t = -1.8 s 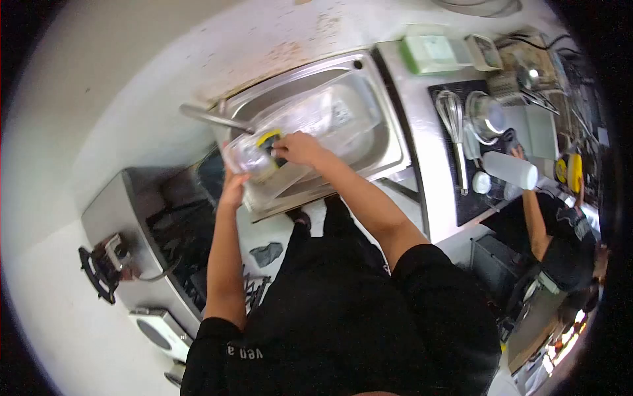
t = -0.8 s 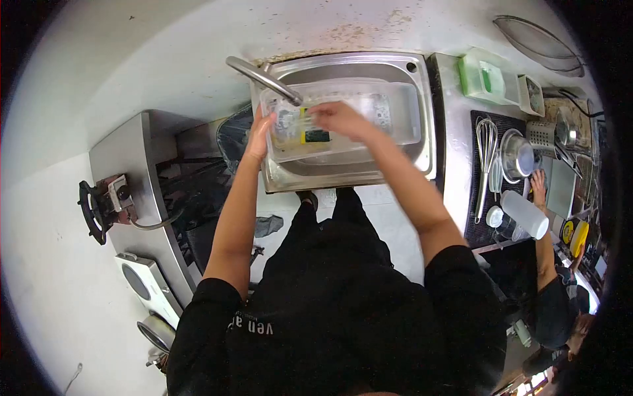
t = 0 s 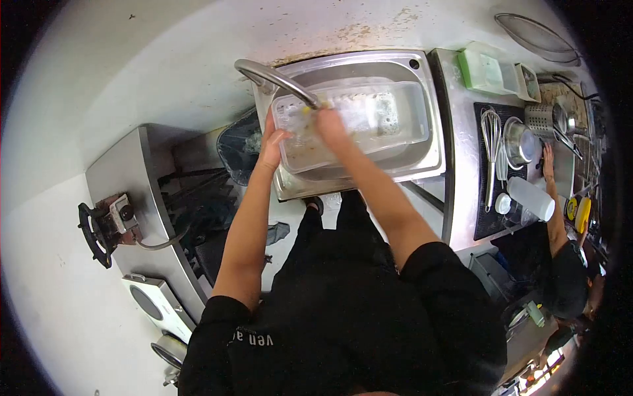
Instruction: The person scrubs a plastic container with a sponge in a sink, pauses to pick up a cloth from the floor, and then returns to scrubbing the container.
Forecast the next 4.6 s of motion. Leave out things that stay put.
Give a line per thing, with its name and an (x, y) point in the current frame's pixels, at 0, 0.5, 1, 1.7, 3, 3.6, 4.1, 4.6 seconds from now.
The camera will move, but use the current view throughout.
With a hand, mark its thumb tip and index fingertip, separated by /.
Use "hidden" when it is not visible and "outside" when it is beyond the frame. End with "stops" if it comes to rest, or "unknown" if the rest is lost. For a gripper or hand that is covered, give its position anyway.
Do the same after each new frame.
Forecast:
yellow and green sponge: (315, 111) (285, 111) (350, 126) (341, 118) hidden (346, 120) (351, 128) (351, 128)
left hand: (285, 130)/(276, 105) (284, 131)/(278, 104) (282, 125)/(277, 102) (281, 121)/(287, 118) (282, 126)/(274, 105) (281, 132)/(263, 120) (246, 241)/(241, 237) (279, 253)/(276, 250)
right hand: (323, 114)/(325, 115) (290, 128)/(290, 127) (353, 132)/(351, 132) (343, 126)/(343, 123) (284, 123)/(282, 118) (354, 122)/(349, 122) (316, 181)/(312, 171) (335, 169)/(330, 156)

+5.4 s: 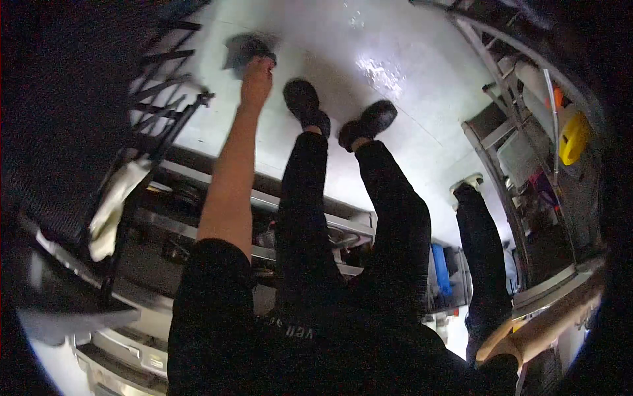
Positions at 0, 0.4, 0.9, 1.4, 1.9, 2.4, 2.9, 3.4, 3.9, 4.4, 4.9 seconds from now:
dark grey cloth: (249, 53) (267, 157) (139, 42) (128, 91) (42, 90) stops
left hand: (268, 69)/(269, 61) (197, 195)/(187, 172) (65, 141)/(73, 138) (61, 149)/(68, 143) unknown

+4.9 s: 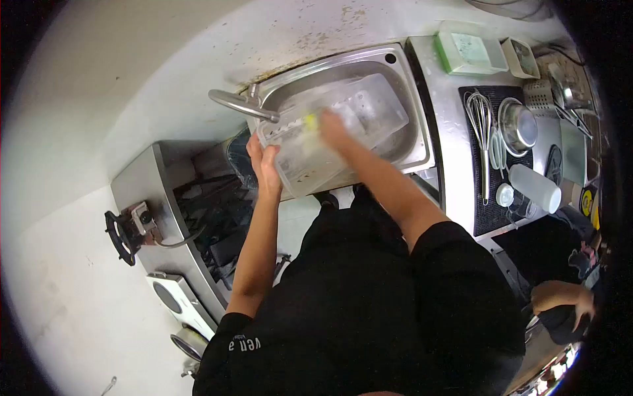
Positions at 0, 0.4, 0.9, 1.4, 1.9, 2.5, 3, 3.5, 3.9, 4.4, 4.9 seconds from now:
yellow and green sponge: (314, 122) (274, 136) (318, 119) (355, 107) (353, 122) (321, 130) (321, 130) (321, 130) (321, 130) (282, 146) (301, 144)
left hand: (272, 144)/(266, 126) (267, 143)/(263, 125) (267, 142)/(265, 126) (275, 151)/(264, 132) (274, 140)/(263, 122) (264, 142)/(262, 120) (265, 131)/(268, 122) (260, 129)/(256, 119) (263, 137)/(256, 119) (267, 148)/(261, 122) (264, 147)/(260, 121)
right hand: (320, 124)/(320, 121) (273, 149)/(273, 146) (278, 142)/(279, 143) (355, 108)/(359, 102) (347, 114)/(349, 112) (395, 71)/(394, 70) (443, 43)/(445, 50) (444, 40)/(444, 42) (404, 53)/(400, 64) (292, 151)/(299, 126) (311, 146)/(313, 140)

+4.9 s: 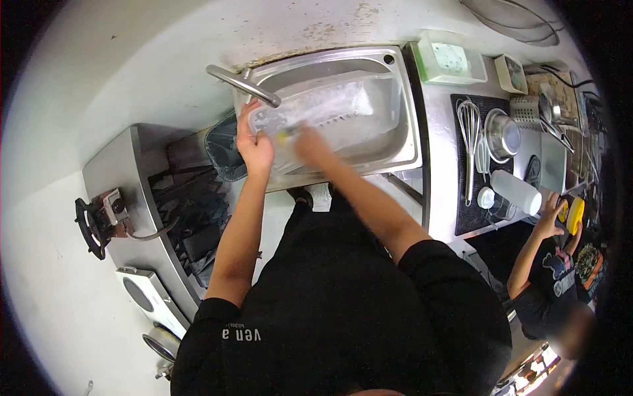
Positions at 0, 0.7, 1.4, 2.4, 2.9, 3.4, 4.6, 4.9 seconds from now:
yellow and green sponge: (290, 135) (294, 143) (350, 116) (347, 112) (353, 116) hidden hidden hidden
left hand: (259, 132)/(259, 104) (263, 136)/(263, 109) (262, 132)/(262, 105) (265, 129)/(263, 104) (261, 134)/(261, 107) (262, 134)/(264, 108) (245, 102)/(268, 102) (254, 124)/(264, 122)
right hand: (301, 137)/(303, 132) (310, 142)/(313, 142) (345, 129)/(344, 127) (338, 114)/(341, 115) (353, 118)/(352, 117) (273, 157)/(274, 156) (382, 144)/(380, 141) (384, 136)/(382, 132)

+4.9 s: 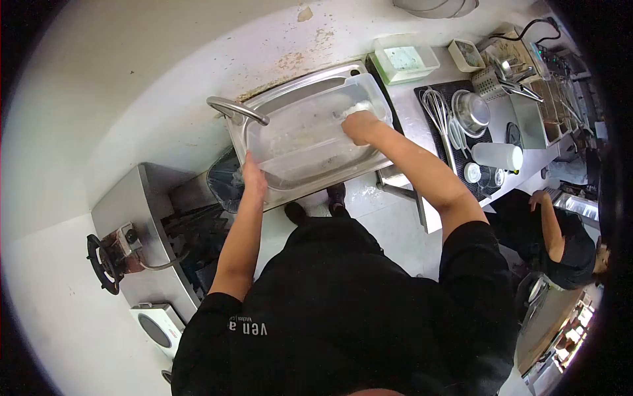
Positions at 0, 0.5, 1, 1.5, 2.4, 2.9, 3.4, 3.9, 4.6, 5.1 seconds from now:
clear plastic container: (315, 132) (310, 150) (299, 160) (285, 148) (303, 139) (313, 131) (310, 136) (316, 136) (317, 141) (312, 143)
yellow and green sponge: hidden (348, 167) (297, 153) (254, 155) (257, 147) (259, 144) (263, 158) (293, 150) (331, 142) (345, 137)
left hand: (250, 146)/(258, 145) (309, 152)/(316, 164) (294, 182)/(267, 161) (274, 158)/(233, 149) (260, 139)/(263, 139) (248, 121)/(260, 123) (264, 137)/(260, 128) (262, 140)/(257, 126) stops
right hand: (360, 134)/(357, 132) (338, 163)/(343, 154) (301, 130)/(295, 143) (269, 138)/(255, 146) (258, 146)/(254, 151) (259, 132)/(256, 135) (256, 140)/(250, 141) (264, 168)/(268, 170) (325, 151)/(328, 149) (335, 143)/(342, 143)

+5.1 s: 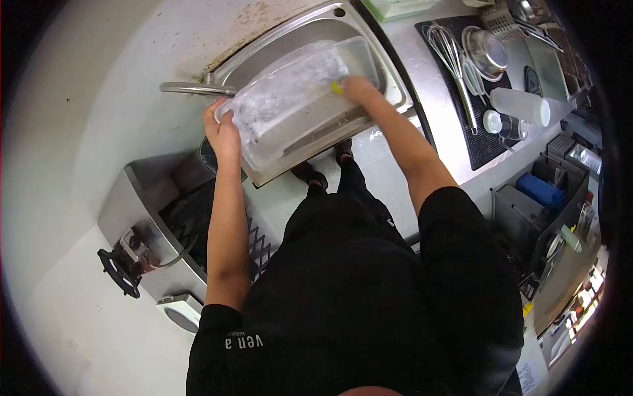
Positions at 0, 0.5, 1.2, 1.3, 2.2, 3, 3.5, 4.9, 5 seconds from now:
yellow and green sponge: (339, 87) (336, 87) (262, 148) (290, 127) hidden (269, 96) (312, 45) (252, 128) hidden
left hand: (230, 111)/(224, 101) (230, 111)/(224, 101) (227, 111)/(221, 103) (229, 119)/(222, 113) (245, 138)/(235, 130) (244, 136)/(236, 128) (243, 135)/(233, 133) (229, 123)/(226, 126) (230, 124)/(224, 125)
right hand: (329, 95)/(337, 94) (329, 91)/(334, 92) (282, 135)/(283, 132) (299, 122)/(301, 120) (295, 99)/(294, 94) (275, 93)/(273, 85) (317, 48)/(318, 48) (256, 133)/(254, 131) (247, 125)/(243, 121)

